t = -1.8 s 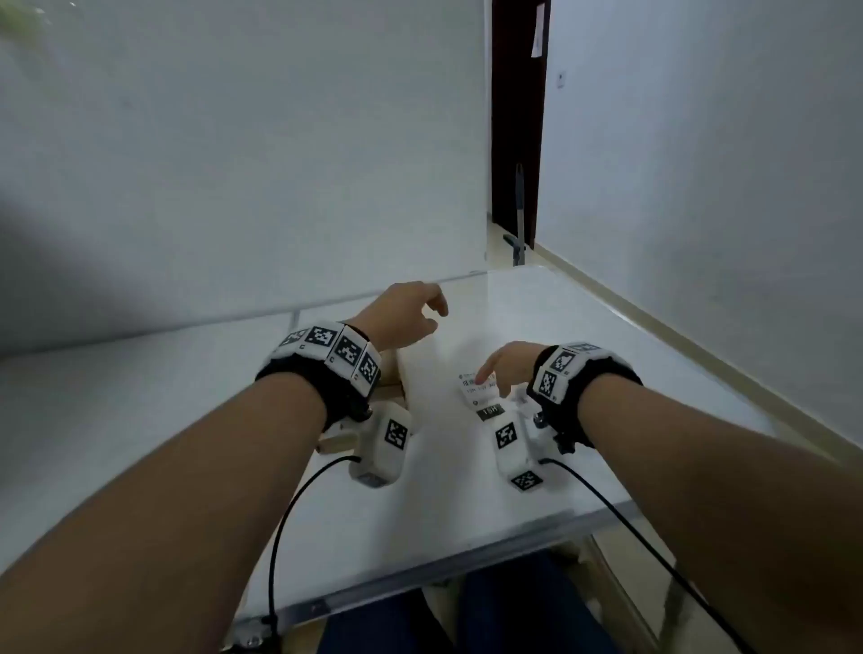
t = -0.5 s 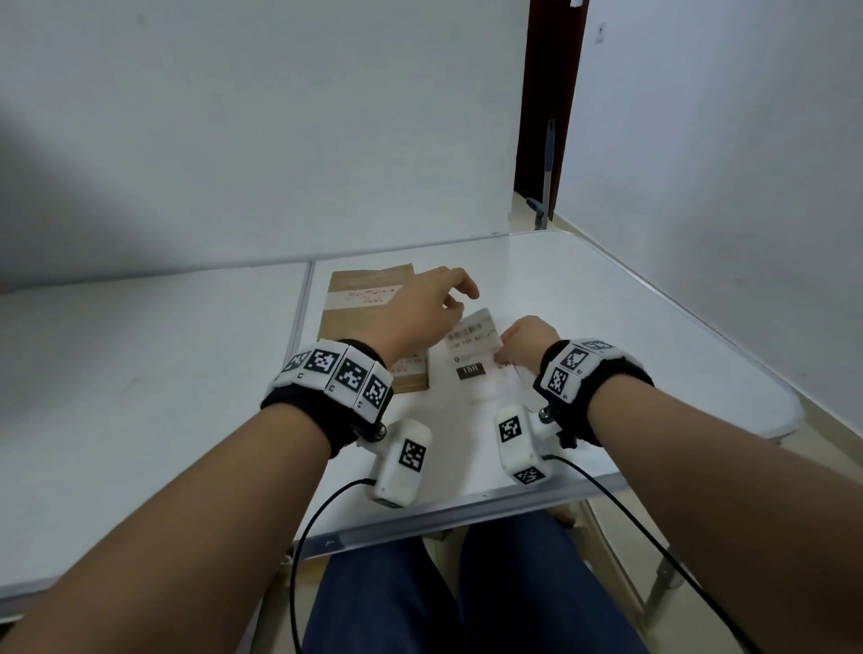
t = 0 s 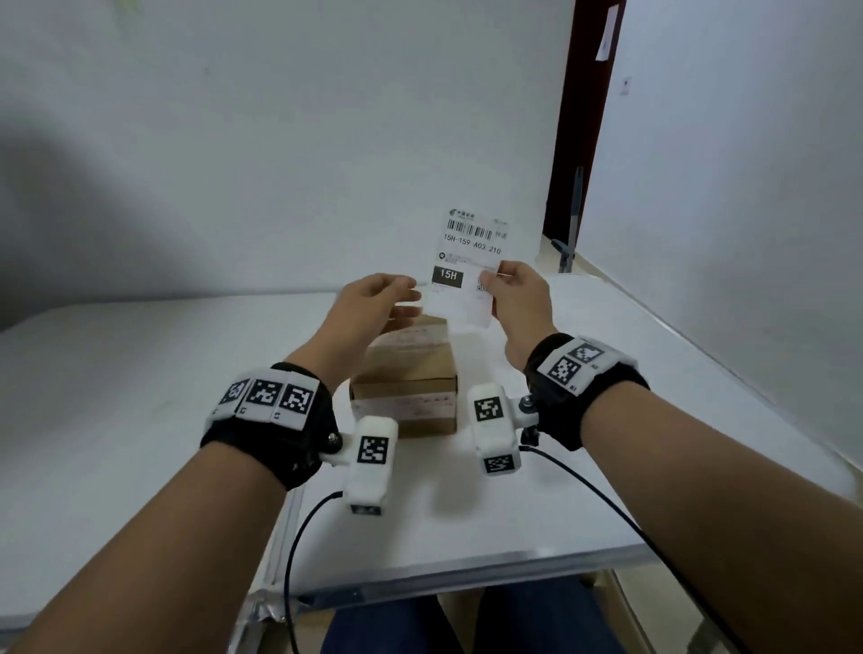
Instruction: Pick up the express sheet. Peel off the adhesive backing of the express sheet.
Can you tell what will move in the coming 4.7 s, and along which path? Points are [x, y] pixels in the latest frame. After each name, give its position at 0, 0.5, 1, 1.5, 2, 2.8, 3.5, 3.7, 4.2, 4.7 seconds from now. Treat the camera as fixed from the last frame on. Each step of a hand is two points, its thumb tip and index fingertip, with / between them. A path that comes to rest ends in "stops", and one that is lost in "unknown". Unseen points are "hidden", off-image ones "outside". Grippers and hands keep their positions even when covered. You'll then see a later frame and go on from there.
white printed express sheet: [468, 263] [417, 266] [389, 301] [385, 307] [391, 312] [407, 321] [417, 311] [427, 311] [419, 309] [423, 316]
left hand: [403, 281]/[416, 286] [382, 319]/[387, 322] [391, 317]/[401, 325] [394, 322]/[404, 328] [389, 314]/[401, 321] [397, 317]/[404, 325] [416, 311]/[400, 315] [410, 317]/[390, 315] [413, 315]/[412, 304] [394, 326]/[405, 307]
right hand: [482, 276]/[484, 271] [432, 272]/[437, 263] [404, 293]/[392, 287] [403, 309]/[392, 305] [397, 311]/[390, 304] [412, 300]/[408, 305] [429, 292]/[423, 295] [439, 291]/[436, 294] [420, 298]/[436, 286] [433, 306]/[420, 298]

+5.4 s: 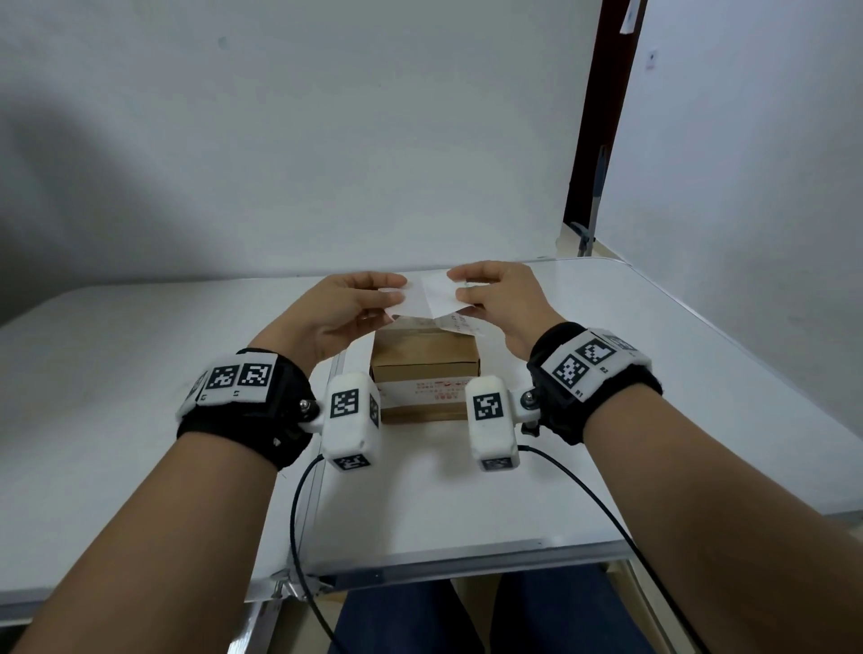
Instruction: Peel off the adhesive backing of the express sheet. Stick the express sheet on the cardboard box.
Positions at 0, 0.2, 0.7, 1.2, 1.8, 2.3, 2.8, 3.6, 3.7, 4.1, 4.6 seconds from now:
white printed express sheet: [442, 295] [445, 297] [456, 299] [471, 294] [440, 256] [436, 258] [479, 236] [470, 306] [463, 300] [449, 301] [437, 314]
translucent white backing paper: [407, 297] [401, 297] [370, 298] [313, 309] [368, 291] [368, 291] [368, 291] hidden hidden hidden hidden
left hand: [399, 302]/[404, 286] [379, 302]/[389, 284] [332, 300]/[340, 286] [283, 315]/[284, 301] [409, 216]/[425, 177] [461, 227]/[474, 214] [464, 224]/[463, 224] [445, 319]/[450, 316] [442, 324]/[447, 320] [422, 329]/[429, 327] [412, 335]/[428, 332]
right hand: [460, 297]/[450, 278] [472, 303]/[462, 288] [496, 313]/[502, 291] [519, 306]/[524, 285] [496, 240]/[497, 219] [480, 215]/[478, 201] [495, 229]/[473, 240] [472, 306]/[462, 288] [470, 296]/[469, 284] [467, 280]/[453, 280] [454, 294]/[435, 296]

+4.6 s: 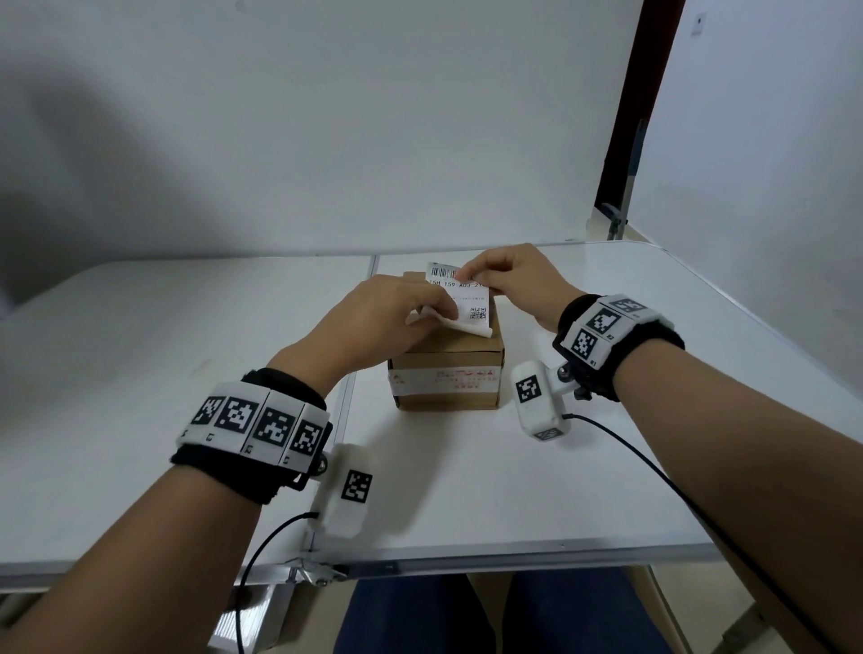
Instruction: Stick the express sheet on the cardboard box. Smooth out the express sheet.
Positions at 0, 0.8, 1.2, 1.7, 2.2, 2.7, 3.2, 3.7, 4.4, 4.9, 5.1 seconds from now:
white printed express sheet: [460, 299] [454, 303] [456, 305] [457, 307] [461, 310] [449, 308] [452, 312] [453, 311] [456, 325] stops
left hand: [434, 320]/[451, 318] [438, 332]/[450, 332] [435, 334]/[453, 333] [454, 314]/[444, 334] [451, 322]/[466, 317] [449, 325]/[446, 276] [458, 328]/[435, 291] [455, 328]/[436, 289] [446, 336]/[439, 288] [454, 336]/[442, 294] [453, 336]/[429, 292]
right hand: [478, 278]/[459, 280] [464, 292]/[455, 271] [464, 295]/[453, 276] [464, 299]/[455, 280] [480, 291]/[469, 278] [468, 316]/[441, 306] [460, 292]/[451, 285] [471, 292]/[459, 280] [458, 313]/[452, 334] [443, 312]/[433, 292] [443, 310]/[433, 292]

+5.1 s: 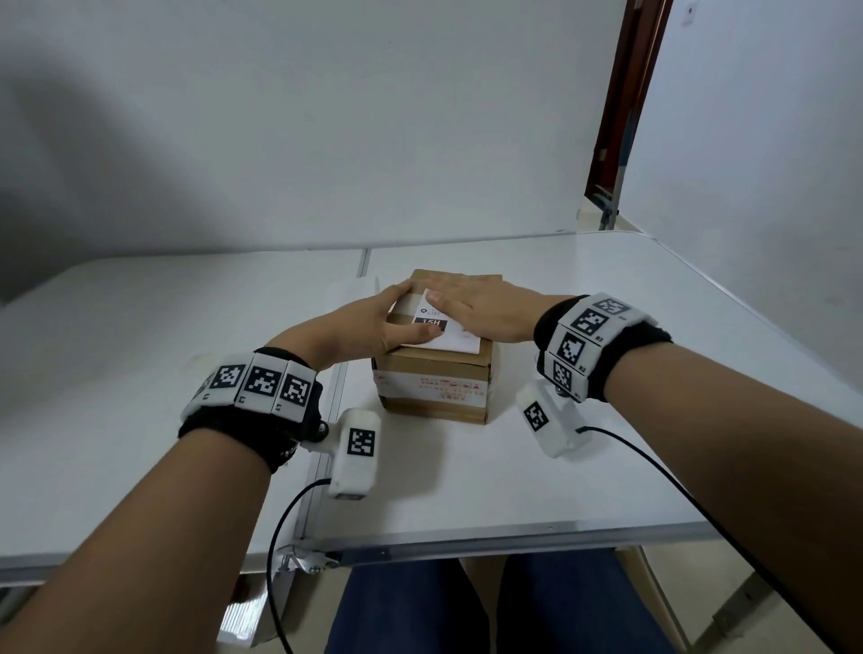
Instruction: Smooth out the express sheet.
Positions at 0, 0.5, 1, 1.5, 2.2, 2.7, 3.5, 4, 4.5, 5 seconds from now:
white printed express sheet: [445, 321] [446, 317] [447, 305] [439, 291] [442, 292] stops
brown cardboard box: [436, 352] [437, 351] [442, 338] [437, 324] stops
left hand: [441, 325]/[418, 281] [438, 325]/[414, 283] [443, 314]/[405, 277] [435, 295]/[406, 270] [435, 293]/[409, 271] [438, 296]/[409, 267] [415, 297]/[419, 277] [415, 291]/[415, 276] [415, 290]/[418, 274] [442, 288]/[446, 277]
right hand: [432, 299]/[422, 282] [463, 302]/[457, 283] [461, 279]/[452, 269] [462, 297]/[452, 283] [463, 343]/[461, 302] [505, 366]/[478, 306] [423, 369]/[433, 299] [419, 376]/[411, 307] [441, 374]/[441, 302] [475, 362]/[468, 294]

